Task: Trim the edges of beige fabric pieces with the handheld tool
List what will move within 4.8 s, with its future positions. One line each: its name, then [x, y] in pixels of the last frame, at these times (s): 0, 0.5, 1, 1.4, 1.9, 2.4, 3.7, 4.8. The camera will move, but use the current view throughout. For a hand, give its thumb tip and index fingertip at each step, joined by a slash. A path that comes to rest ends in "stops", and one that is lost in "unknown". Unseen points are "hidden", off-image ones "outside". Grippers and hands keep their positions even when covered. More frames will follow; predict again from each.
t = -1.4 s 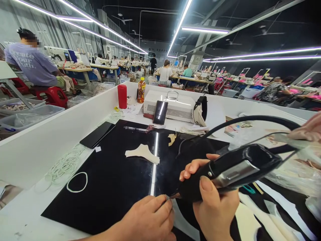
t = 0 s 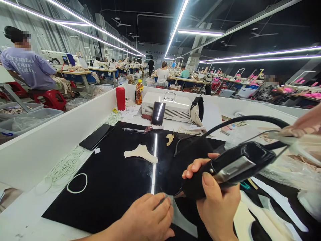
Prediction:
black handheld cutting tool: [228, 170] [258, 188] [287, 209] [283, 210] [279, 209] [292, 226] [207, 175] [205, 180]
beige fabric piece with grey lining: [177, 216] [176, 214] [189, 229] [192, 233] [192, 232] [192, 235] [158, 214] [154, 217]
left hand: [178, 232]/[171, 209] [175, 232]/[174, 211] [189, 237]/[190, 222] [192, 233]/[192, 230] [189, 234]/[186, 234] [189, 234]/[186, 236] [146, 221]/[150, 210] [139, 209]/[150, 210]
right hand: [202, 168]/[210, 159] [229, 186]/[233, 173] [251, 207]/[252, 188] [251, 212]/[255, 193] [241, 208]/[247, 190] [252, 222]/[253, 199] [167, 182]/[176, 168] [166, 189]/[172, 175]

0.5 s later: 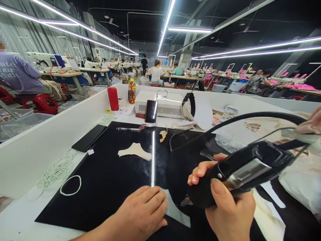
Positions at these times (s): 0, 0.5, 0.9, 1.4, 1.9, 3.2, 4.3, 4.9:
black handheld cutting tool: [240, 174] [264, 190] [261, 191] [258, 191] [268, 204] [195, 166] [192, 170] [219, 168]
beige fabric piece with grey lining: [170, 206] [182, 219] [185, 222] [185, 222] [185, 223] [152, 208] [149, 211] [161, 213]
left hand: [169, 222]/[168, 203] [182, 226]/[183, 212] [185, 222]/[185, 219] [182, 223]/[180, 223] [182, 223]/[180, 225] [142, 216]/[145, 205] [134, 205]/[145, 205] [153, 218]/[163, 199]
right hand: [211, 174]/[216, 162] [230, 190]/[232, 173] [230, 194]/[234, 177] [222, 192]/[228, 176] [230, 203]/[232, 183] [155, 175]/[164, 161] [154, 182]/[160, 168] [172, 166]/[196, 149]

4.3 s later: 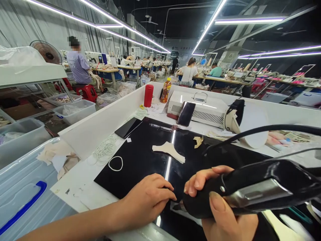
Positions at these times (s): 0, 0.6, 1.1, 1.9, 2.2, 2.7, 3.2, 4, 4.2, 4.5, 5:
black handheld cutting tool: [253, 189] [306, 200] [297, 200] [301, 216] [297, 212] [290, 220] outside [311, 209] [309, 208] outside outside
beige fabric piece with grey lining: [182, 210] [196, 218] [197, 216] [192, 220] [192, 220] [186, 222] [187, 203] [189, 210] [189, 211] [189, 213] [190, 214]
left hand: [166, 198]/[178, 203] [186, 218]/[200, 205] [188, 239]/[203, 208] outside/[205, 205] outside/[204, 206] outside/[204, 208] [174, 184]/[175, 186] outside/[201, 202] outside/[201, 202] outside/[201, 201] outside/[199, 201]
right hand: [213, 185]/[217, 174] [237, 176]/[271, 166] [240, 181]/[269, 171] [242, 192]/[268, 181] [237, 190]/[261, 181] [233, 199]/[252, 183] [272, 193]/[313, 186] [245, 187]/[276, 179] [248, 187]/[278, 180] [252, 199]/[280, 191] [275, 223]/[302, 207]

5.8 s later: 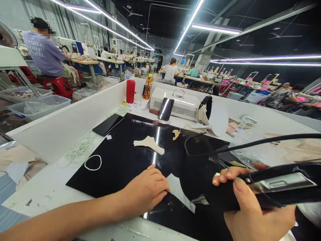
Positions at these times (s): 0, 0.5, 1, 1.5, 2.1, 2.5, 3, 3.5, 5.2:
black handheld cutting tool: [271, 187] [253, 182] [250, 181] [254, 187] [251, 204] [276, 189] [259, 178] [268, 176] [289, 169]
beige fabric piece with grey lining: [176, 187] [174, 191] [173, 193] [176, 193] [176, 194] [171, 194] [171, 197] [172, 195] [158, 162]
left hand: [166, 193]/[171, 195] [168, 199]/[172, 200] [169, 198]/[174, 201] [168, 220]/[178, 206] [168, 221]/[178, 207] [169, 224]/[172, 207] [167, 227]/[180, 200] [167, 227]/[180, 200] [158, 165]/[156, 155]
right hand: [228, 173]/[254, 165] [211, 174]/[232, 162] [208, 171]/[229, 162] [212, 179]/[231, 167] [211, 190]/[228, 175] [229, 177]/[254, 167] [218, 167]/[240, 160] [224, 163]/[247, 159] [166, 163]/[165, 165]

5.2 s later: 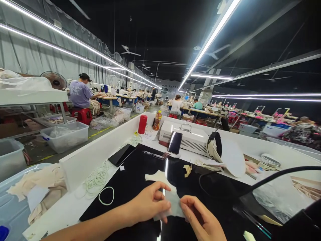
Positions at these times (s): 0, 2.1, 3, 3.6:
beige fabric piece with grey lining: [172, 203] hidden outside outside
left hand: [173, 206]/[170, 194] outside outside outside

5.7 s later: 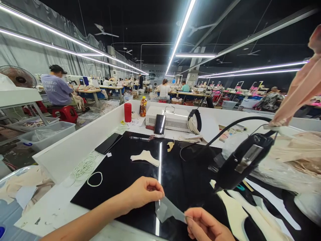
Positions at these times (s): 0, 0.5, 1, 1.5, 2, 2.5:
sheer grey fabric piece: [168, 210] [170, 228] [161, 204] [170, 206] stops
left hand: [164, 197]/[162, 198] [176, 208]/[171, 210] [160, 186]/[162, 190] [159, 204]/[168, 207] [161, 205]/[169, 204] [160, 206]/[169, 207]

